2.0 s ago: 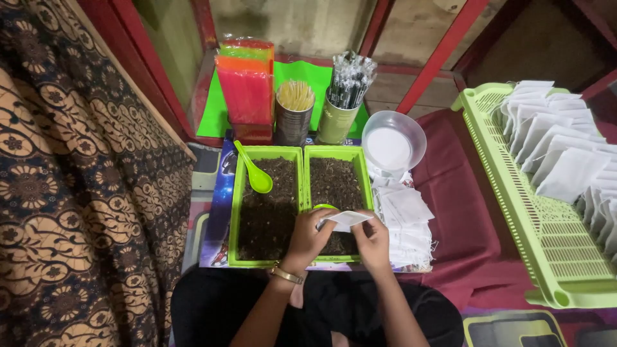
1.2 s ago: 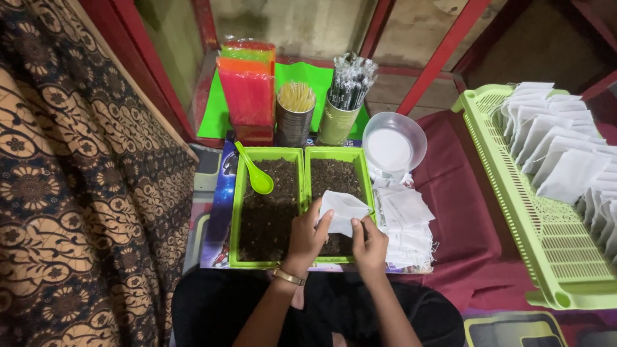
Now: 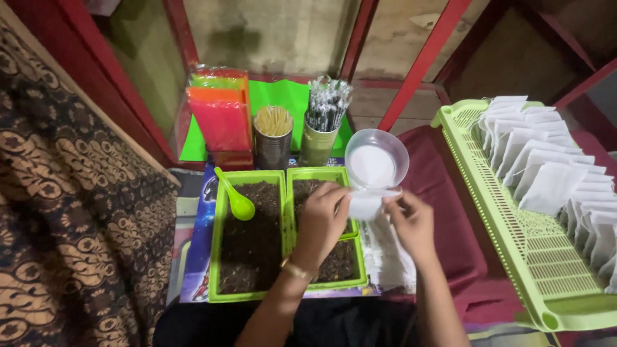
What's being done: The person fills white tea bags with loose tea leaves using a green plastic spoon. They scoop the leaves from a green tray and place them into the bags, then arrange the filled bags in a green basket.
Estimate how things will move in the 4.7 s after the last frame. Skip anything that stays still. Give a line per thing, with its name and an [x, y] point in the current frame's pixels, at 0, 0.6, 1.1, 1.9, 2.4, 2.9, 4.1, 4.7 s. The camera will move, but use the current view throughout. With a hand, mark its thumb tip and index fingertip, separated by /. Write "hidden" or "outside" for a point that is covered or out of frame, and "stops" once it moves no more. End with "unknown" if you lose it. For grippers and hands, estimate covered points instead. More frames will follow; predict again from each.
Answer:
white tea bag: [367, 203] [374, 148] [371, 140] [409, 151] [596, 202] [590, 203] [571, 198] [571, 198]
white tea bag: hidden hidden hidden hidden hidden hidden [400, 234] [376, 221]
left hand: [350, 197]/[354, 194] [356, 150]/[359, 129] [364, 148]/[366, 144] [395, 165]/[403, 148] [561, 209]/[589, 203] [563, 211]/[571, 200] [402, 274]/[405, 251] [378, 233]/[375, 225]
right hand: [384, 200]/[386, 209] [391, 156]/[395, 141] [390, 152]/[390, 144] [414, 177]/[419, 157] [613, 245]/[614, 218] [612, 224]/[603, 212] [413, 257]/[410, 251] [397, 236]/[394, 235]

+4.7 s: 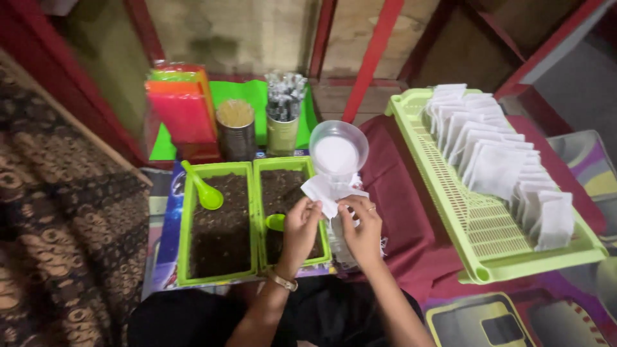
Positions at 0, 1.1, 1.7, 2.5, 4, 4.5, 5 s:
white tea bag: [321, 195] [272, 208] [279, 199] [283, 203] [285, 221] stops
left hand: [323, 205]/[323, 199] [277, 218]/[270, 227] [280, 224]/[271, 222] [280, 223]/[277, 222] [278, 218]/[277, 216] [278, 218]/[274, 211] [274, 216]/[272, 212]
right hand: [339, 206]/[336, 205] [293, 219]/[290, 215] [291, 221]/[291, 219] [298, 222]/[299, 218] [298, 216]/[297, 204] [300, 216]/[296, 215] [291, 218]/[293, 220]

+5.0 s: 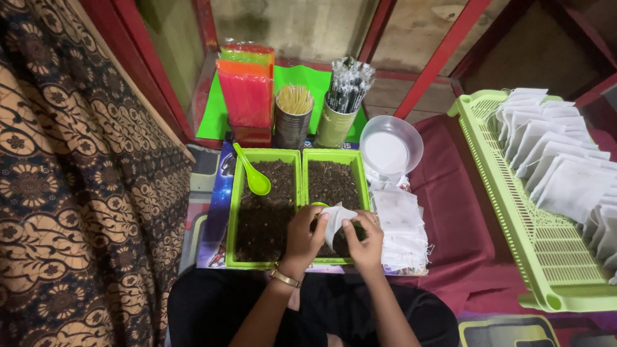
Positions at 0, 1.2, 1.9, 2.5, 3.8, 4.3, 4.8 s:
white tea bag: [336, 222] [335, 215] [307, 211] stops
green plastic spoon: [319, 205] hidden [335, 217] [331, 216] [355, 233] [353, 216] [348, 231]
left hand: [328, 215]/[326, 210] [348, 238]/[324, 192] [316, 218]/[297, 191] [313, 222]/[297, 190] [311, 222]/[302, 190] [310, 220]/[302, 191] [309, 216]/[304, 191]
right hand: [345, 219]/[347, 222] [345, 222]/[341, 222] [352, 227]/[346, 217] [339, 226]/[347, 217] [360, 207]/[360, 207] [372, 195]/[365, 197] [354, 205]/[353, 210]

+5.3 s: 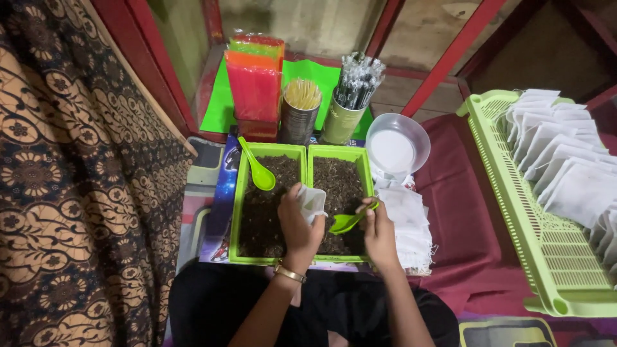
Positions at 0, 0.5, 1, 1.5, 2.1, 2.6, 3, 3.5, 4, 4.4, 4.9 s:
white tea bag: [311, 203] [314, 204] [323, 204] [325, 206] [323, 205] [320, 204] [318, 204] [320, 204] [328, 206] stops
green plastic spoon: [350, 220] [353, 212] [378, 199] [366, 197] [370, 194] [353, 224] [348, 218] [360, 212] [382, 202] [359, 206] [367, 199]
left hand: [320, 211]/[303, 184] [322, 212]/[307, 185] [328, 215]/[317, 184] [329, 218]/[322, 182] [328, 219]/[317, 181] [323, 214]/[313, 183] [320, 218]/[311, 184] [320, 217]/[314, 183] [326, 219]/[324, 185] stops
right hand: [371, 210]/[363, 202] [380, 210]/[369, 203] [417, 203]/[405, 192] [395, 207]/[380, 193] [402, 213]/[389, 198] [367, 213]/[358, 209] [368, 210]/[359, 207] [389, 208]/[377, 201] [416, 203]/[405, 194] [383, 219]/[374, 205] [398, 220]/[390, 205]

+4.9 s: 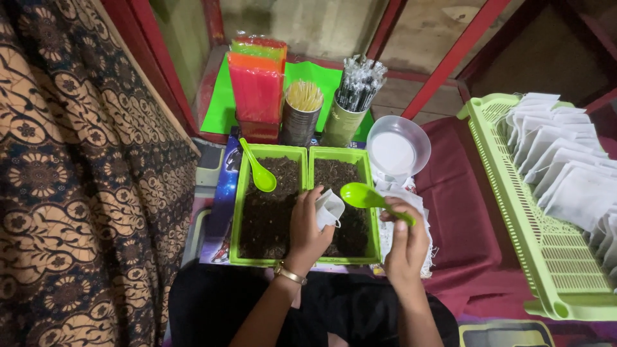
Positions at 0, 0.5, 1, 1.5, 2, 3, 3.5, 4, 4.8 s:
white tea bag: [329, 209] [326, 210] [327, 219] [351, 200] [350, 200] [343, 206] [344, 200] [345, 214] [347, 211]
green plastic spoon: [370, 199] [344, 232] stops
left hand: [328, 220]/[323, 188] [324, 219]/[325, 202] [321, 219]/[334, 201] [336, 219]/[333, 195] [343, 222]/[333, 200] [342, 223]/[340, 215] [335, 216]/[327, 196] [344, 216]/[337, 216] [343, 221]/[337, 213]
right hand: [399, 221]/[391, 206] [379, 212]/[388, 196] [338, 223]/[332, 219] [362, 213]/[359, 209] [349, 222]/[356, 207] [351, 222]/[350, 215] [349, 222]/[349, 217] [349, 219]/[349, 220] [358, 215]/[354, 216]

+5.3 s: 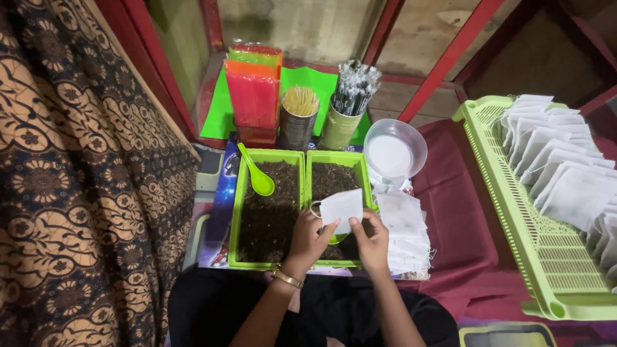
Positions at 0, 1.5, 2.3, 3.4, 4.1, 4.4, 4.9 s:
left hand: [343, 217]/[336, 219] [334, 216]/[334, 219] [337, 216]/[339, 221] [342, 219]/[324, 236] [343, 226]/[334, 214] [343, 229]/[336, 217] [340, 223]/[332, 222]

